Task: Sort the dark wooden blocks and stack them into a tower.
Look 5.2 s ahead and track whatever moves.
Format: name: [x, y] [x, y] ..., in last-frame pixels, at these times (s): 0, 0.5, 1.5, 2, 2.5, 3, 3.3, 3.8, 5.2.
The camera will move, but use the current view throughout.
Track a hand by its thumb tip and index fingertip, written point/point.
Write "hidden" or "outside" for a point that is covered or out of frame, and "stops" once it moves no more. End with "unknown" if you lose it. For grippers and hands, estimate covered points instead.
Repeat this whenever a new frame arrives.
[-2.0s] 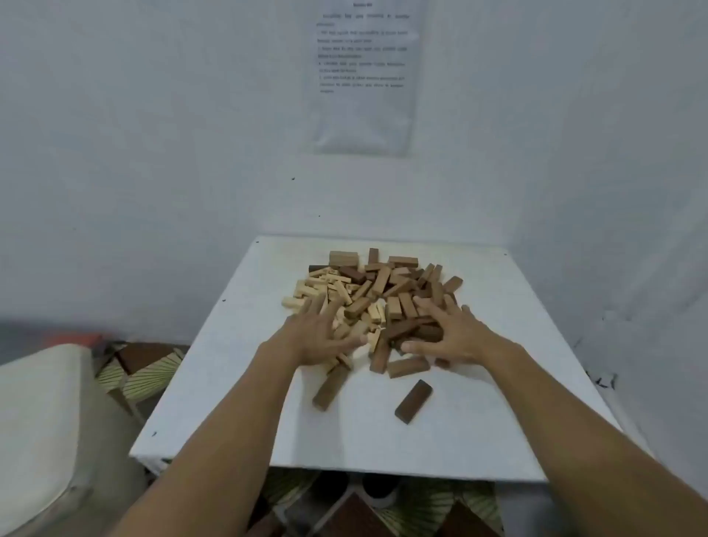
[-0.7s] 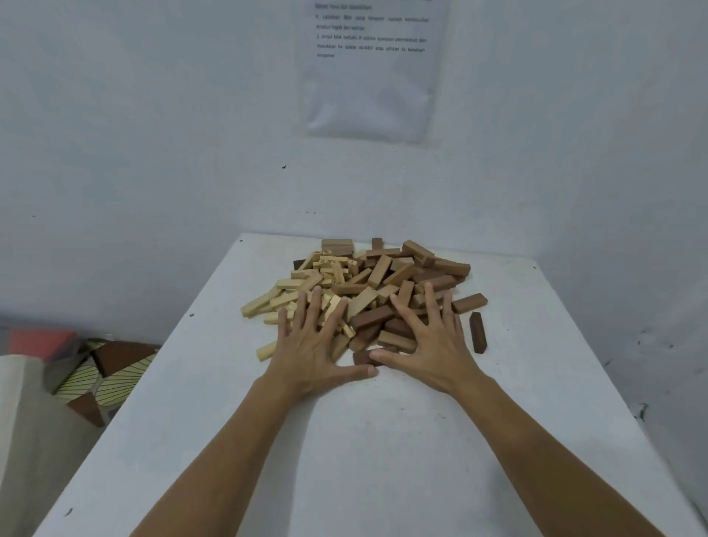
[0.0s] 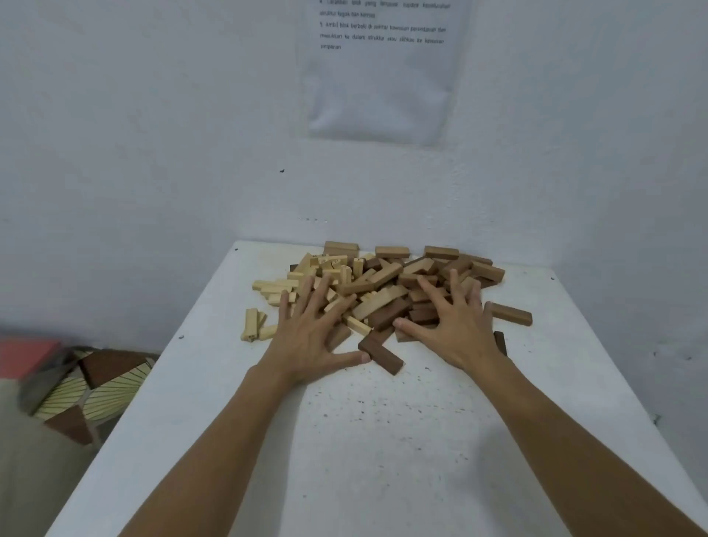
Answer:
dark brown wooden block: hidden hidden [407, 297] [415, 315] [425, 336] [437, 361] [529, 475] [597, 529] [586, 530]
dark brown wooden block: hidden hidden [408, 311] [418, 328] [428, 348] [441, 372] [526, 491] outside outside
dark brown wooden block: hidden hidden hidden [446, 305] [450, 315] [482, 406] outside outside outside
left hand: [371, 353]/[354, 291] [367, 361]/[326, 284] [369, 322]/[346, 254] [407, 323]/[413, 294] [410, 317]/[414, 298] [436, 385]/[443, 357] [519, 498]/[525, 468] outside/[568, 527] outside/[514, 460]
right hand: [397, 319]/[421, 277] [418, 368]/[455, 302] [415, 325]/[439, 271] [458, 322]/[456, 295] [458, 322]/[454, 316] [490, 417]/[484, 402] outside outside outside/[633, 513]

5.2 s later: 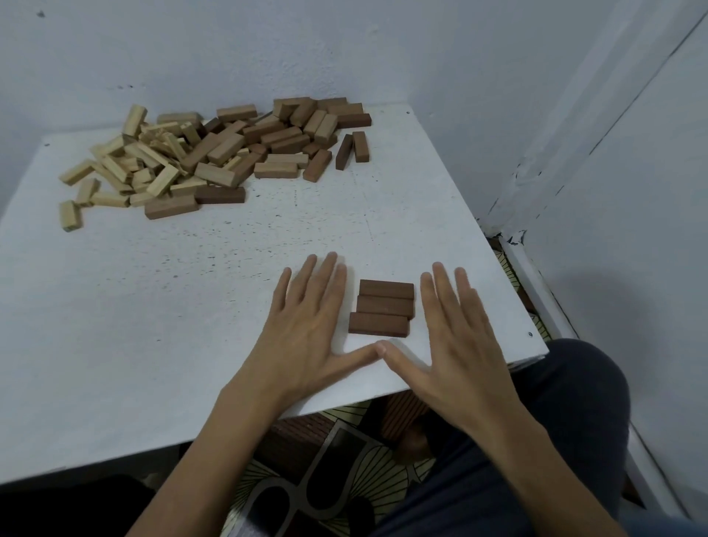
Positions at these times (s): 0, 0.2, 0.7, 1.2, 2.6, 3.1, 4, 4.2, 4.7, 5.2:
medium brown wooden block: [317, 165] [317, 165] [317, 165] [317, 165] hidden [323, 179] [247, 277] [247, 301] [254, 299] [254, 299]
dark brown wooden block: [344, 152] [344, 152] [344, 152] [344, 152] [341, 152] [335, 186] [271, 268] [266, 285] [271, 294] [272, 298]
medium brown wooden block: [361, 146] [361, 146] [361, 146] [361, 146] hidden [346, 198] [284, 296] [287, 297] stops
left hand: [382, 343]/[342, 261] [380, 336]/[344, 272] [373, 332]/[346, 275] [373, 337]/[347, 275] [331, 168]/[328, 166] [320, 202]/[329, 193] [275, 325]/[264, 279] [255, 330]/[260, 267] [266, 329]/[265, 255] [273, 329]/[266, 250]
right hand: [382, 344]/[425, 269] [385, 341]/[426, 273] [397, 332]/[418, 279] [400, 340]/[421, 276] [352, 173]/[350, 165] [350, 195]/[338, 170] [300, 287]/[267, 277] [289, 309]/[261, 262] [286, 317]/[271, 274] [277, 325]/[266, 275]

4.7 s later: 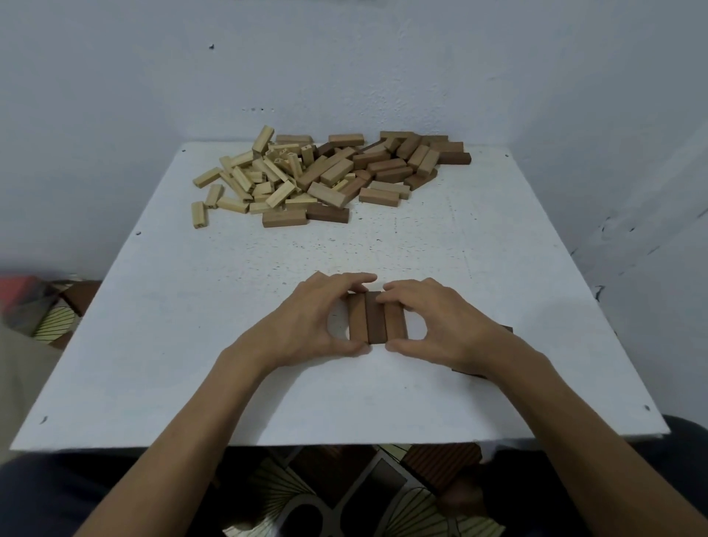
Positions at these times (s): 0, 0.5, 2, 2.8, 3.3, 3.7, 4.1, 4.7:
medium brown wooden block: [357, 318] [360, 319] [471, 340] stops
dark brown wooden block: [375, 317] [379, 321] [493, 346] stops
medium brown wooden block: [395, 320] [399, 321] [519, 348] [517, 348] stops
left hand: [366, 349]/[374, 278] [376, 351]/[377, 273] [478, 382]/[481, 277] [484, 382]/[496, 279] [473, 382]/[444, 288] [465, 376]/[452, 310] [461, 375]/[450, 314] [480, 386]/[480, 270]
right hand: [385, 341]/[374, 296] [380, 347]/[371, 297] [498, 391]/[512, 298] [497, 391]/[507, 301] [491, 406]/[544, 320] [472, 400]/[526, 327] [473, 397]/[527, 324] [495, 397]/[517, 288]

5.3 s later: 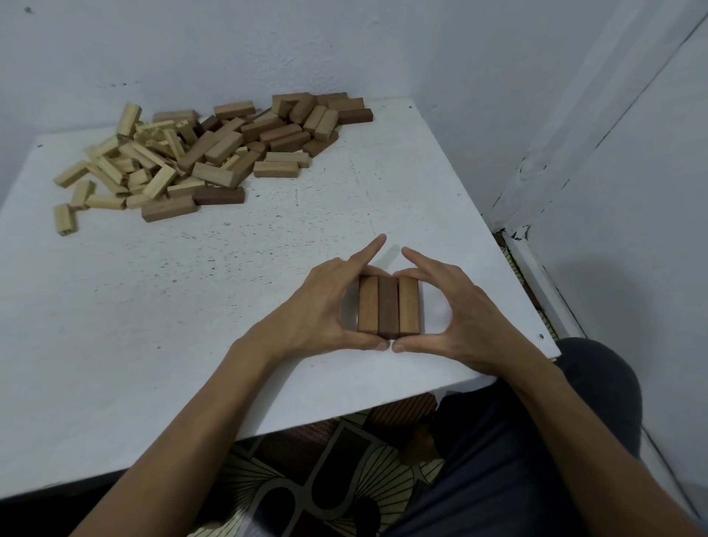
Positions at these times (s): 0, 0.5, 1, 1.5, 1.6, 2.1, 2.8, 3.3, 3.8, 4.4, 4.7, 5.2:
medium brown wooden block: [275, 169] [275, 169] [275, 169] [275, 169] [277, 169] [286, 167] [282, 176] [248, 222] [228, 278] [230, 296] [226, 298] [238, 292]
tan wooden block: [314, 118] [314, 118] [314, 118] [314, 118] [314, 118] [320, 124] [330, 131] [292, 214] [241, 289] [235, 312] [230, 314] [239, 310]
tan wooden block: [326, 124] [326, 124] [326, 124] [326, 124] [326, 124] [328, 133] [331, 146] [299, 228] [250, 306] [237, 331] [232, 334] [242, 329]
left hand: [389, 345]/[382, 236] [392, 340]/[384, 235] [393, 347]/[384, 233] [320, 198]/[316, 160] [297, 183]/[301, 156] [277, 171]/[285, 151] [275, 179]/[279, 161] [251, 227]/[246, 220] [199, 294]/[223, 286] [223, 344]/[210, 272] [212, 350]/[176, 287] [221, 343]/[196, 300]
right hand: [391, 352]/[402, 249] [395, 350]/[404, 246] [394, 351]/[407, 241] [362, 185]/[362, 157] [348, 160]/[345, 136] [338, 139]/[317, 124] [345, 151]/[335, 127] [306, 232]/[282, 204] [262, 301]/[239, 275] [231, 340]/[245, 265] [252, 339]/[249, 256] [258, 339]/[263, 267]

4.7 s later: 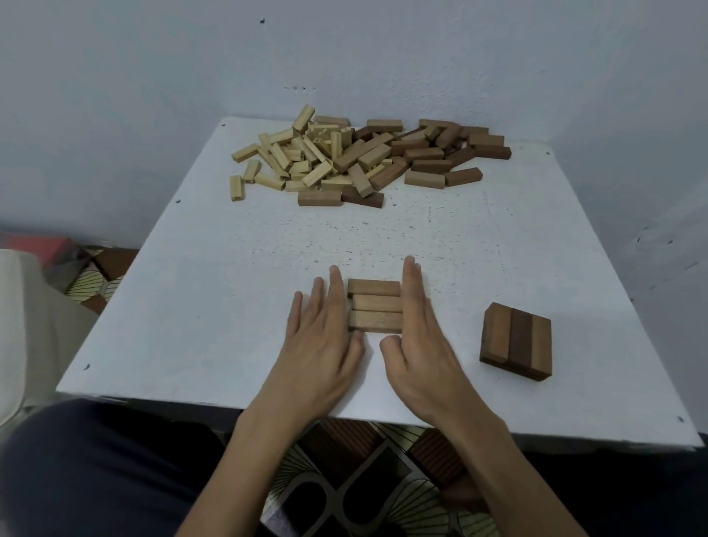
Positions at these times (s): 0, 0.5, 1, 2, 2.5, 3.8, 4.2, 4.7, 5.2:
medium brown wooden block: [374, 288] [375, 286] [378, 287] [377, 287] [452, 284] [527, 314] stops
tan wooden block: [376, 303] [374, 302] [377, 302] [377, 303] [452, 302] [527, 332] stops
tan wooden block: [375, 321] [374, 320] [377, 320] [377, 321] [452, 322] [526, 353] stops
reddish brown wooden block: [464, 177] [464, 177] [464, 177] [464, 177] [464, 177] [464, 177] [464, 177] [464, 177] [468, 192]
left hand: [357, 330]/[335, 267] [352, 327]/[334, 283] [352, 329]/[336, 287] [362, 330]/[360, 247] [436, 332]/[436, 228] [505, 361]/[516, 266] [516, 327]/[506, 245] [413, 183]/[426, 165] [427, 192]/[428, 172]
right hand: [391, 332]/[409, 257] [395, 333]/[408, 269] [383, 333]/[416, 302] [389, 327]/[386, 256] [462, 335]/[468, 246] [537, 376]/[552, 288] [561, 332]/[562, 254] [482, 184]/[468, 160] [485, 187]/[476, 181]

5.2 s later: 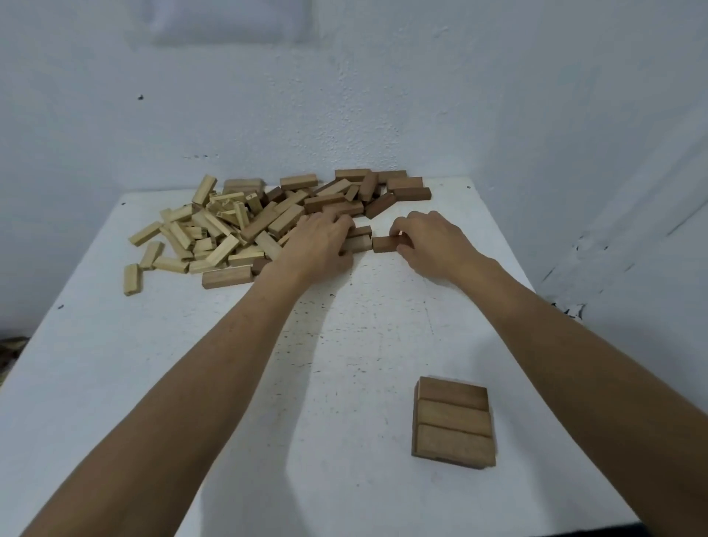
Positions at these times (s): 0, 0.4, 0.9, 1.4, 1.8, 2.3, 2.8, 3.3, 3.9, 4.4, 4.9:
reddish brown wooden block: [358, 231] [322, 294] [292, 360] [280, 372] [273, 402] [266, 404] [268, 404] [262, 413] [256, 411] [322, 401] [435, 411]
tan wooden block: [356, 244] [322, 309] [299, 373] [291, 390] [291, 397] [287, 399] [290, 396] [282, 414] [276, 410] [345, 403] [461, 418]
reddish brown wooden block: [389, 244] [367, 324] [302, 400] [304, 403] [311, 402] [311, 407] [315, 400] [307, 413] [300, 406] [372, 400] [486, 418]
left hand: [347, 250]/[347, 228] [319, 318]/[319, 286] [290, 373]/[295, 348] [265, 397]/[285, 374] [277, 439]/[286, 389] [271, 439]/[271, 394] [280, 433]/[282, 384] [279, 449]/[283, 383] [276, 448]/[273, 364] [347, 443]/[339, 333] [456, 457]/[460, 347]
right hand: [404, 238]/[396, 232] [381, 319]/[367, 310] [321, 389]/[310, 363] [337, 409]/[301, 376] [301, 418]/[294, 379] [288, 431]/[288, 400] [309, 434]/[296, 401] [304, 446]/[291, 397] [282, 439]/[270, 374] [359, 444]/[342, 344] [463, 466]/[458, 355]

